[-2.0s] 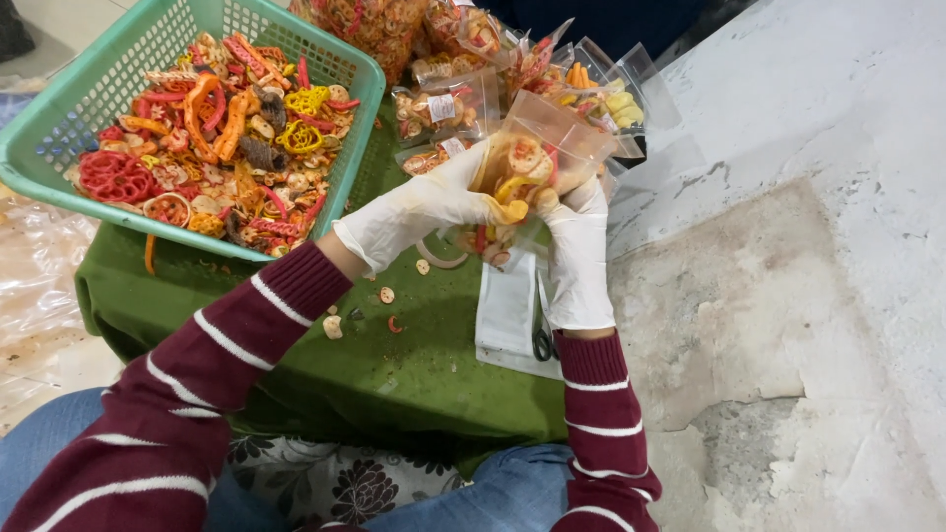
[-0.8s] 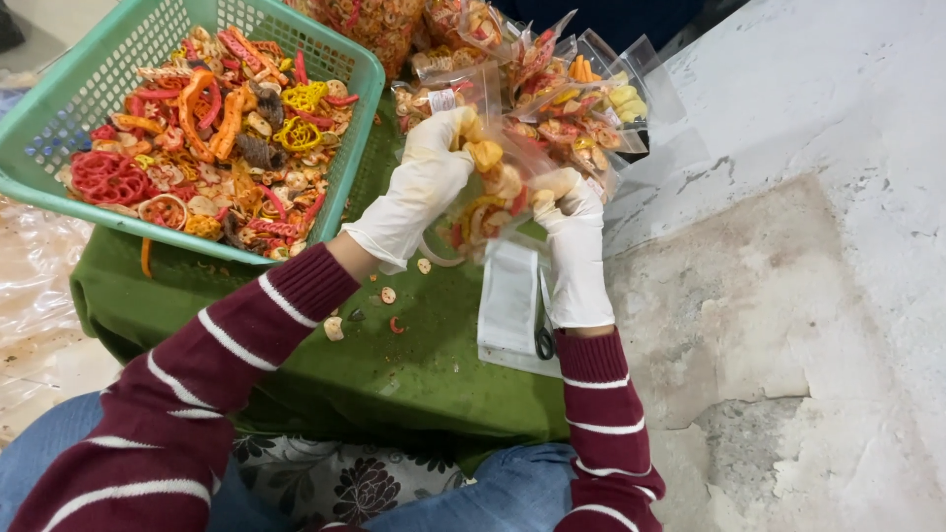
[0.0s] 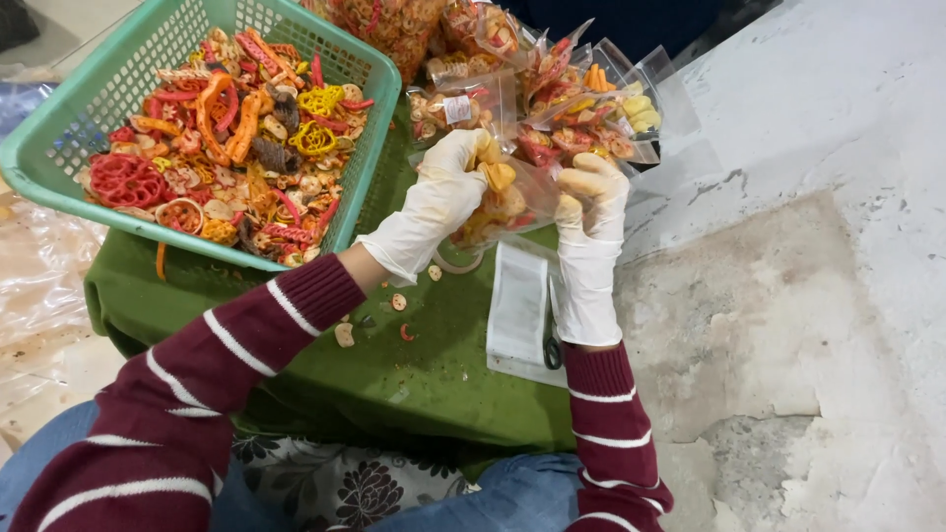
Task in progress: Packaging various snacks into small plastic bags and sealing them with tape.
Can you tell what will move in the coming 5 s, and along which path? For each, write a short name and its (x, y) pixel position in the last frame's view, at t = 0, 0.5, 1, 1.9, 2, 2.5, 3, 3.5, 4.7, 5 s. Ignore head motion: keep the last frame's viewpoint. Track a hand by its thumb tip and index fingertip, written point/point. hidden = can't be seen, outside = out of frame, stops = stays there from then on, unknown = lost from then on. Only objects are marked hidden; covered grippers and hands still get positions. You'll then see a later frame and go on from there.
small clear zip bag of mixed snacks: (500, 204) (485, 235) (482, 232) (485, 235) (486, 234) (474, 215) (475, 249) (479, 237) (473, 244) (475, 249)
left hand: (497, 167)/(502, 165) (518, 187)/(511, 180) (517, 194)/(513, 182) (514, 190)/(509, 186) (513, 193)/(512, 190) (497, 165)/(494, 169) (510, 217)/(505, 202) (488, 197)/(491, 184) (489, 216)/(494, 205) (492, 219)/(497, 205)
right hand: (558, 197)/(562, 175) (536, 218)/(507, 206) (556, 203)/(519, 194) (532, 229)/(504, 219) (533, 233)/(511, 182) (518, 218)/(565, 160) (505, 212)/(514, 198) (516, 208)/(525, 196) (507, 217)/(500, 213) (519, 213)/(506, 214)

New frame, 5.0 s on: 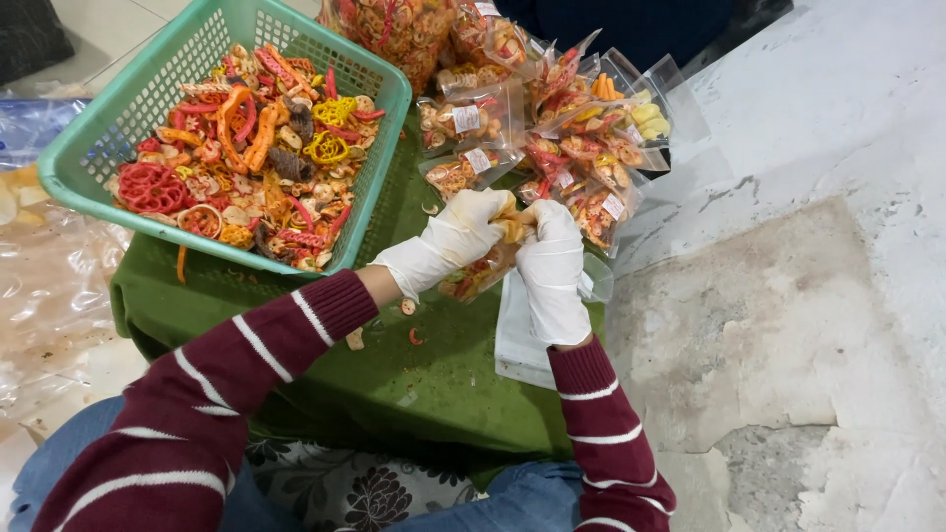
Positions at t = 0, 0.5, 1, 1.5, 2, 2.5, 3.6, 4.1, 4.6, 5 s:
small clear zip bag of mixed snacks: (488, 257) (481, 248) (482, 247) (480, 235) (484, 228) (484, 227) (474, 224) stops
left hand: (505, 228)/(511, 214) (493, 221)/(501, 210) (504, 227)/(510, 206) (494, 203)/(506, 178) (493, 195)/(505, 172) (492, 196)/(504, 171) (492, 193)/(499, 167) (492, 197)/(499, 170) stops
right hand: (532, 223)/(518, 223) (508, 220)/(505, 216) (499, 224)/(505, 218) (521, 217)/(525, 209) (534, 212)/(538, 204) (536, 208)/(539, 206) (521, 212)/(520, 209) stops

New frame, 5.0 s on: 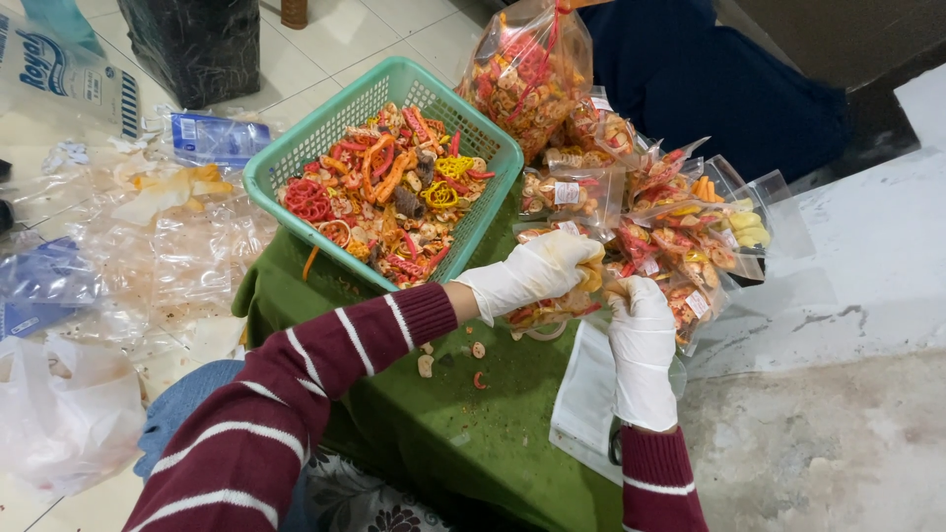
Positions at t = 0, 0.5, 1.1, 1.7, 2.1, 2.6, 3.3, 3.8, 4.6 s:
small clear zip bag of mixed snacks: (563, 297) (569, 309) (566, 307) (564, 300) (560, 300) (548, 328) (533, 342) stops
left hand: (588, 280)/(599, 262) (592, 282)/(606, 262) (590, 284)/(600, 273) (585, 278)/(597, 261) (585, 281)/(596, 259) (572, 294)/(585, 281) (547, 302)/(549, 293) (539, 302)/(537, 297) (541, 301)/(539, 296)
right hand: (608, 298)/(609, 291) (625, 292)/(620, 297) (612, 292)/(609, 299) (601, 300)/(602, 290) (599, 302)/(600, 289) (600, 306)/(601, 306) (682, 360)/(774, 316) (667, 390)/(670, 388) (659, 389)/(664, 397)

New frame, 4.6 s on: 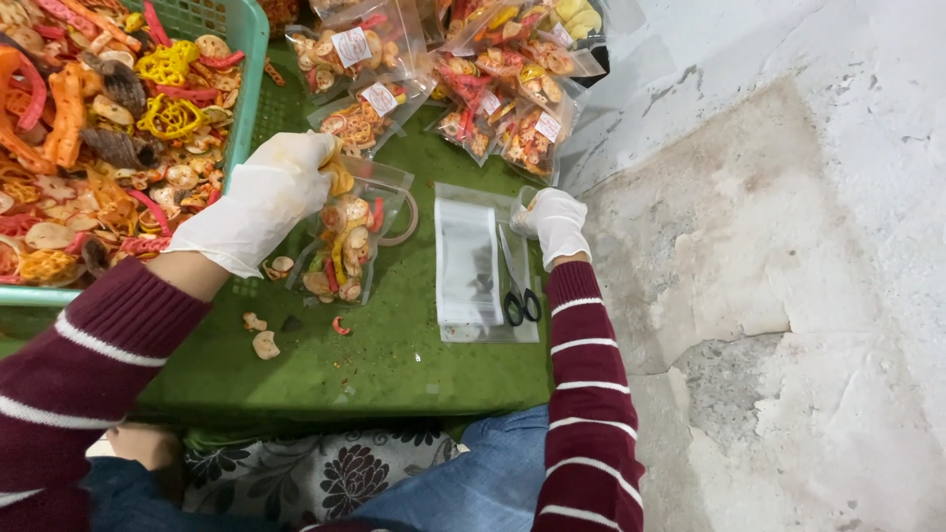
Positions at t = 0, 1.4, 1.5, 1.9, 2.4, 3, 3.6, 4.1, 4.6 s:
right hand: (519, 213)/(526, 218) (523, 217)/(527, 216) (527, 214)/(528, 214) (519, 224)/(522, 216) (527, 224)/(530, 211) (514, 229)/(523, 215) (512, 225)/(520, 215) (517, 217)/(519, 221) (539, 200)/(539, 203)

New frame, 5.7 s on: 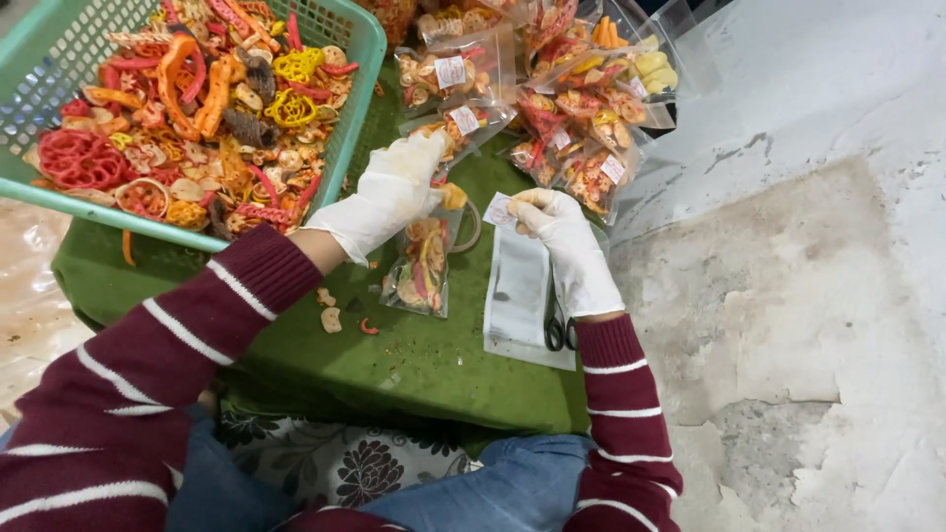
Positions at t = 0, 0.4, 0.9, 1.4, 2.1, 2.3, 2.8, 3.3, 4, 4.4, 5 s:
small clear zip bag of mixed snacks: (423, 259) (422, 262) (418, 264) (422, 255) (450, 252) (452, 253) (453, 249) (455, 246) (440, 267) (434, 262) (441, 225)
small white paper label: (500, 210) (475, 207) (515, 243) (520, 257) (529, 281) (529, 281) (529, 281) (529, 281) (529, 281) (529, 281) hidden
left hand: (448, 197)/(443, 145) (451, 203)/(455, 201) (452, 203)/(451, 183) (412, 207)/(389, 177) (472, 220)/(473, 211) (477, 222)/(479, 215) (482, 210)/(484, 206) (469, 202)/(474, 200) (473, 164)/(481, 203) (473, 172)/(474, 206) (474, 246)/(447, 212)
right hand: (514, 208)/(512, 204) (487, 201)/(485, 194) (522, 239)/(524, 229) (475, 229)/(488, 203) (490, 230)/(494, 218) (492, 230)/(495, 218) (503, 228)/(504, 218) (491, 228)/(501, 204) (448, 286)/(435, 256) (454, 240)/(442, 234) (454, 238)/(466, 231)

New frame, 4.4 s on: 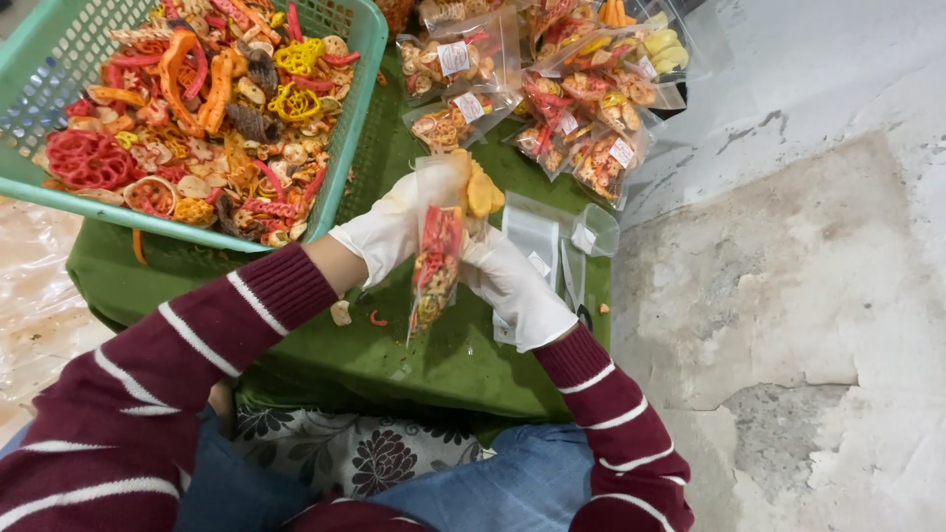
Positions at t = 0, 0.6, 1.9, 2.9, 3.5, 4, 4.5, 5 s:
small clear zip bag of mixed snacks: (438, 251) (444, 214) (417, 228) (412, 244) (419, 253) (415, 249) stops
small white paper label: (538, 265) hidden (527, 277) (443, 243) (427, 249) (422, 247) stops
left hand: (475, 159)/(477, 194) (478, 234)/(449, 201) (455, 256)/(402, 184) (395, 230)/(383, 191) (416, 252)/(390, 204) (416, 250)/(391, 196) (414, 235)/(396, 176) (393, 211)/(382, 162)
right hand: (457, 228)/(445, 223) (458, 226)/(470, 220) (519, 280)/(529, 270) (452, 246)/(461, 250) (432, 250)/(445, 256) (438, 253)/(462, 200) (425, 266)/(434, 212) (424, 270)/(429, 216)

